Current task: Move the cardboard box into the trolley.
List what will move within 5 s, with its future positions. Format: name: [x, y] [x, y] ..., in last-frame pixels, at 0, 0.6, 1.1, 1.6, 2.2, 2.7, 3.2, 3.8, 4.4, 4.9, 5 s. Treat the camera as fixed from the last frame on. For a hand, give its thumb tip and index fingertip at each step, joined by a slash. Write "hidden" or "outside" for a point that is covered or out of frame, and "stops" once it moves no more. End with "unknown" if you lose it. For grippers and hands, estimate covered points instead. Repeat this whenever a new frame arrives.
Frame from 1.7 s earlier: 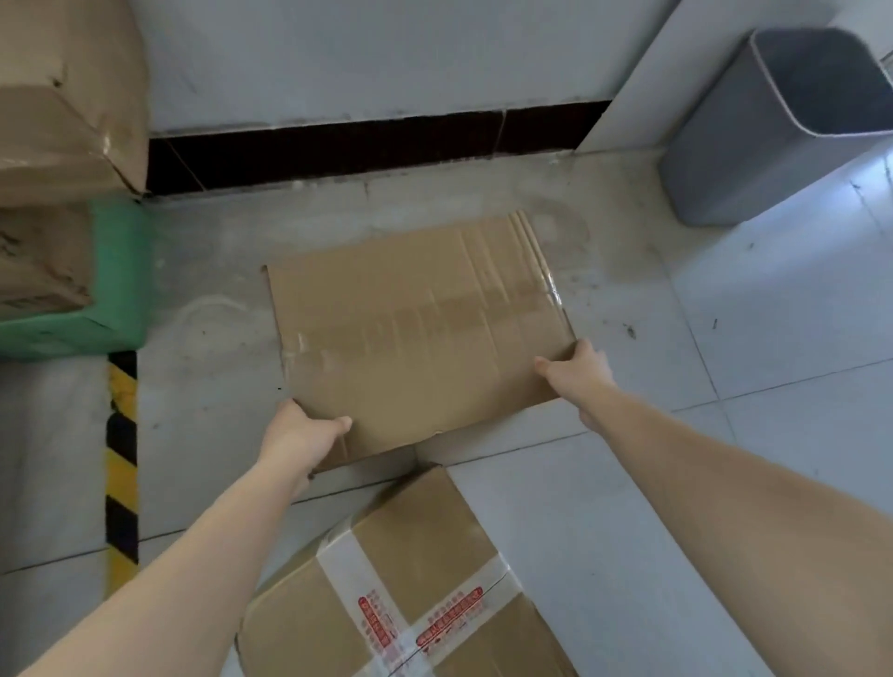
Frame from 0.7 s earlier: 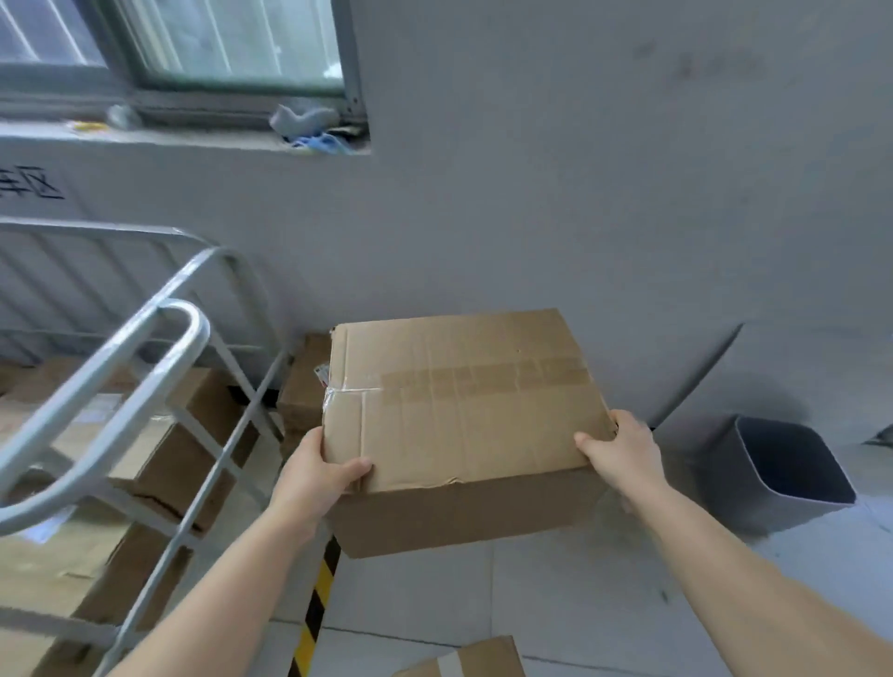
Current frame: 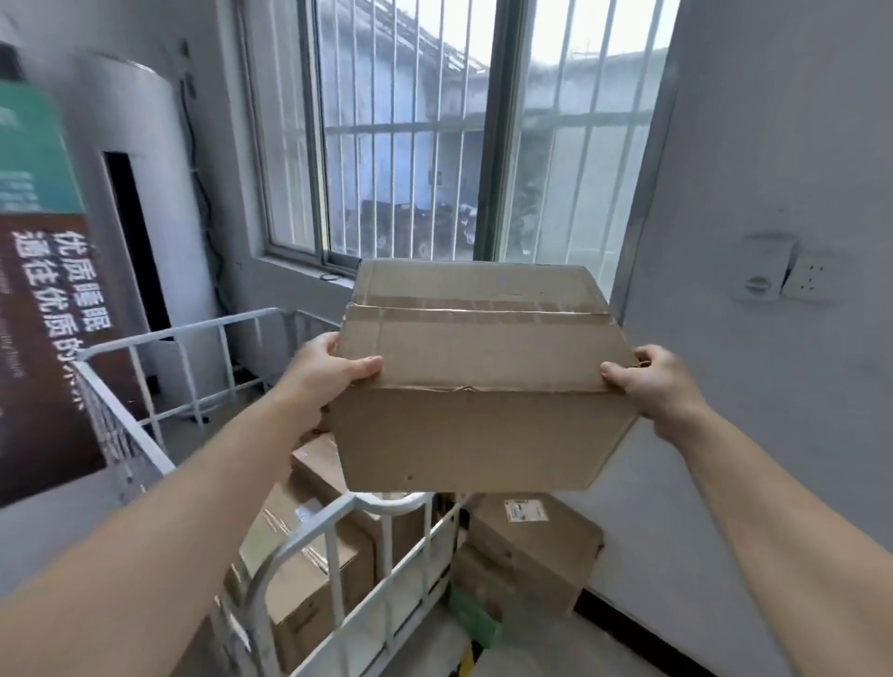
plain cardboard box with clear tape: [479, 370] [175, 323] [137, 317] [138, 309] [177, 324] [200, 362] [202, 405] [210, 451] [213, 470] [208, 444] [208, 444]
left hand: [385, 355]/[366, 338] [60, 317]/[53, 303] [50, 313]/[45, 302] [74, 297]/[74, 290] [139, 315]/[143, 308] [171, 360]/[179, 356] [174, 399]/[184, 397] [183, 441]/[191, 444] [185, 460]/[189, 463] [207, 435]/[210, 439] [211, 426]/[212, 430]
right hand: [597, 366]/[616, 360] [306, 323]/[319, 318] [239, 312]/[250, 308] [223, 301]/[234, 310] [239, 337]/[243, 344] [241, 384]/[240, 388] [219, 439]/[220, 436] [223, 482]/[219, 488] [221, 498]/[224, 514] [228, 463]/[234, 473] [229, 454]/[235, 464]

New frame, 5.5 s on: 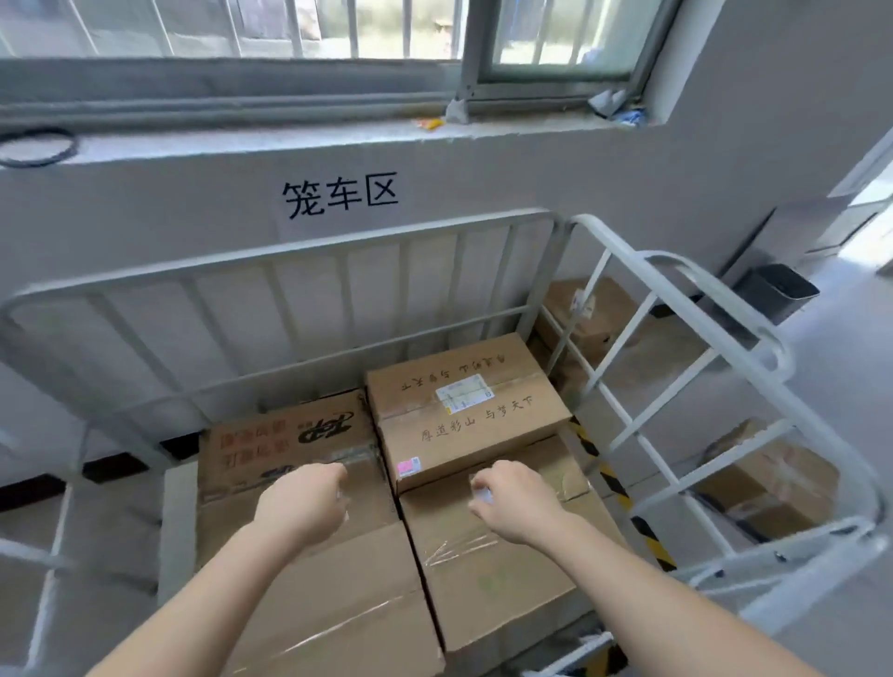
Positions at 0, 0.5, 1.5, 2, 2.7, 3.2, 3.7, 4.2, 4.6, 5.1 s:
square box with crossed red-and-white tape: [767, 482] [767, 482] [767, 482] [767, 482] [767, 482] [770, 477] [787, 442] [850, 380] outside outside
left hand: [343, 489]/[340, 485] [656, 370]/[638, 364] outside outside [836, 438]/[815, 439] [756, 474]/[728, 467] [777, 439]/[746, 434] [857, 378]/[822, 373] outside outside
right hand: [469, 495]/[472, 478] [827, 411]/[805, 394] outside outside outside [820, 465]/[821, 462] [840, 421]/[834, 418] outside/[887, 346] outside outside

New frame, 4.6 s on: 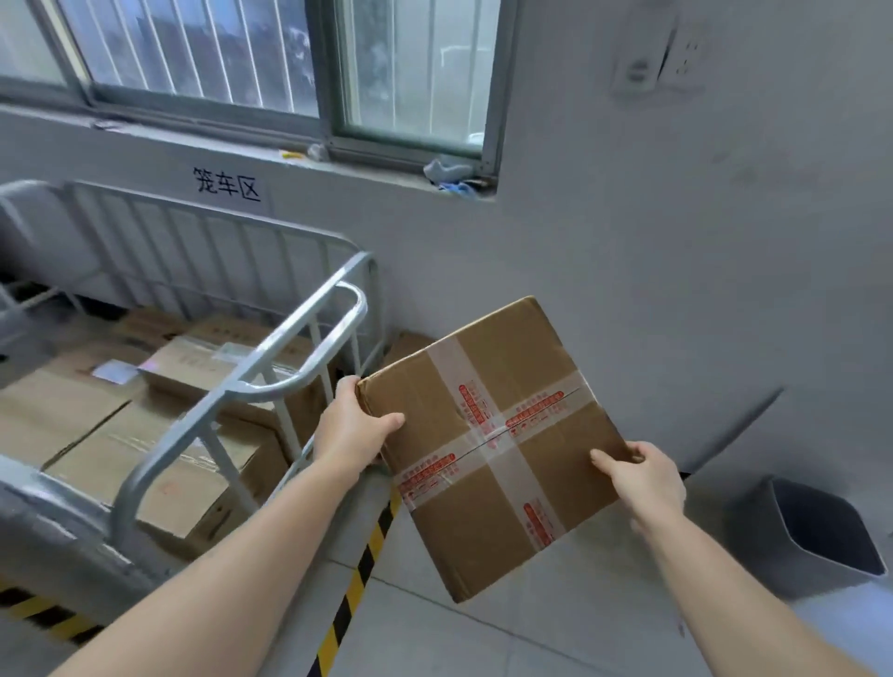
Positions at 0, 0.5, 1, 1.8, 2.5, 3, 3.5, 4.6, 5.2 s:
square box with crossed red-and-white tape: [491, 444] [335, 307] outside outside outside outside [3, 214] [105, 312] [109, 313]
left hand: [404, 409]/[366, 377] [157, 263]/[104, 232] outside outside outside outside outside [77, 302]/[88, 299] [81, 305]/[94, 301]
right hand: [589, 443]/[612, 446] [462, 282]/[487, 288] [22, 165]/[101, 172] outside outside outside [49, 227]/[38, 227] [113, 340]/[109, 334] [117, 341]/[121, 339]

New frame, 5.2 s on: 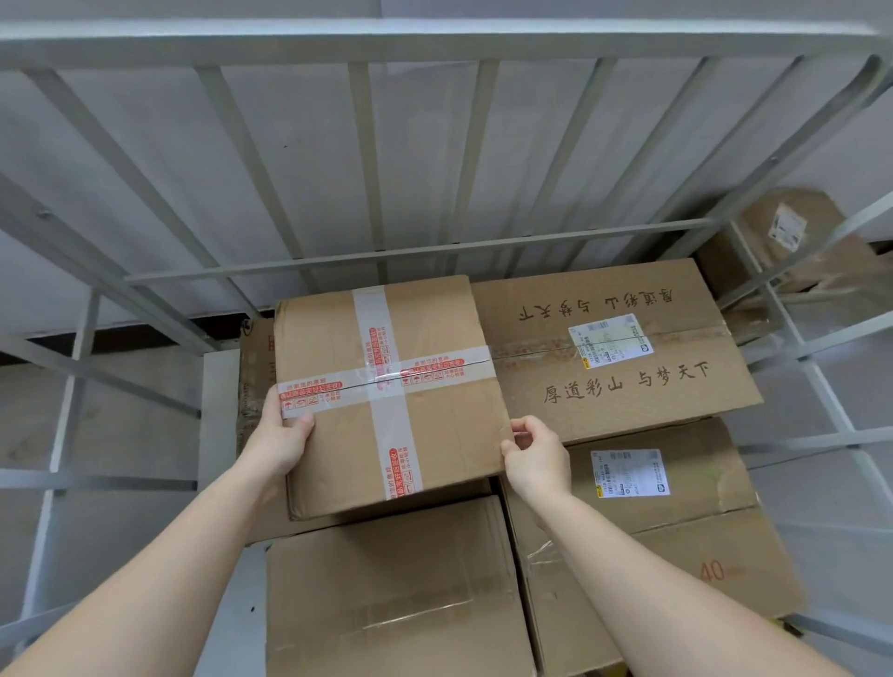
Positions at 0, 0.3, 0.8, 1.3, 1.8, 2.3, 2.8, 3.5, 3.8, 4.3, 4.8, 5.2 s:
worn cardboard box with shipping label: [798, 243] [798, 243] [798, 243] [798, 243] [798, 243] [798, 243] [798, 243] [798, 243] [798, 243] [796, 238] [815, 241] outside
left hand: [308, 409]/[297, 381] [304, 415]/[286, 386] [368, 410]/[352, 376] outside outside outside outside outside outside [810, 260]/[772, 251] [812, 259]/[791, 263] outside
right hand: [510, 441]/[505, 432] [506, 438]/[519, 412] [618, 442]/[609, 421] outside unknown

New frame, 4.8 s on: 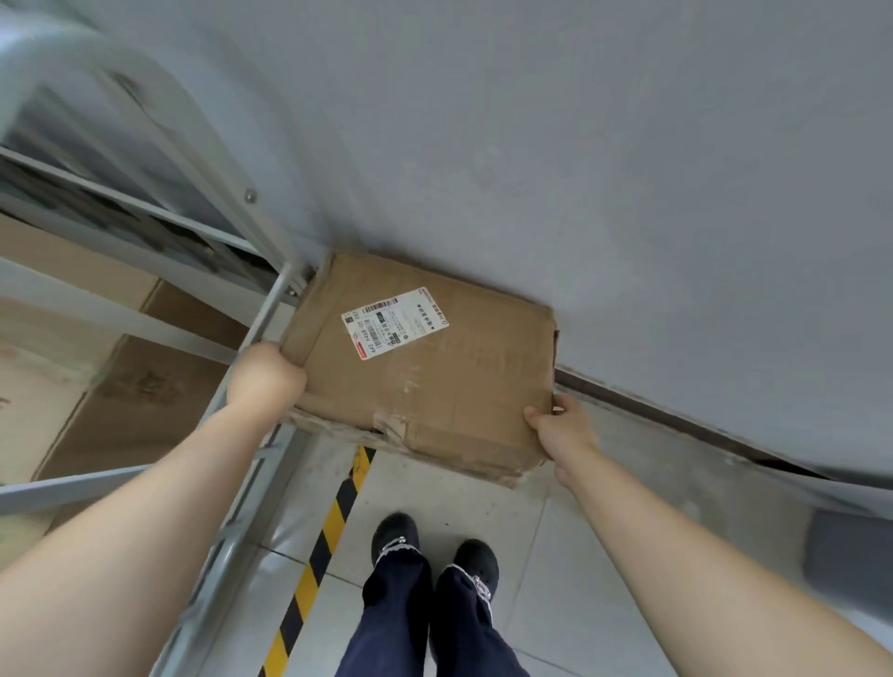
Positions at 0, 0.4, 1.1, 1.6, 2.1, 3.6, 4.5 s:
worn cardboard box with shipping label: [421, 363] [444, 436] outside outside hidden hidden outside
left hand: [290, 369]/[285, 360] [284, 491]/[279, 483] outside unknown
right hand: [525, 407]/[538, 399] [602, 440]/[606, 419] outside outside unknown

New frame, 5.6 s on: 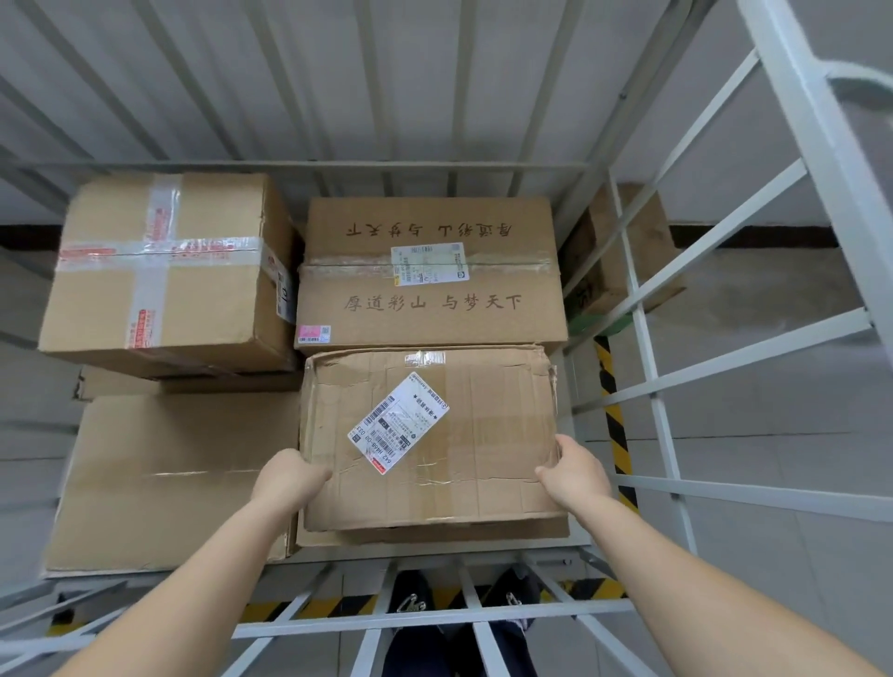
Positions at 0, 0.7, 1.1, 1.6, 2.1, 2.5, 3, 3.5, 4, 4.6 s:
worn cardboard box with shipping label: [430, 440] [475, 413] [475, 413] [475, 413] [475, 413] [475, 413] [475, 413] [475, 413] [475, 413] hidden
left hand: [323, 471]/[312, 479] [391, 315]/[393, 310] outside outside outside outside outside outside/[874, 177] [771, 229]/[763, 239] [676, 275]/[657, 290]
right hand: [538, 463]/[553, 435] [716, 377]/[696, 345] outside outside outside outside outside outside [759, 143]/[729, 144] [652, 210]/[635, 205]

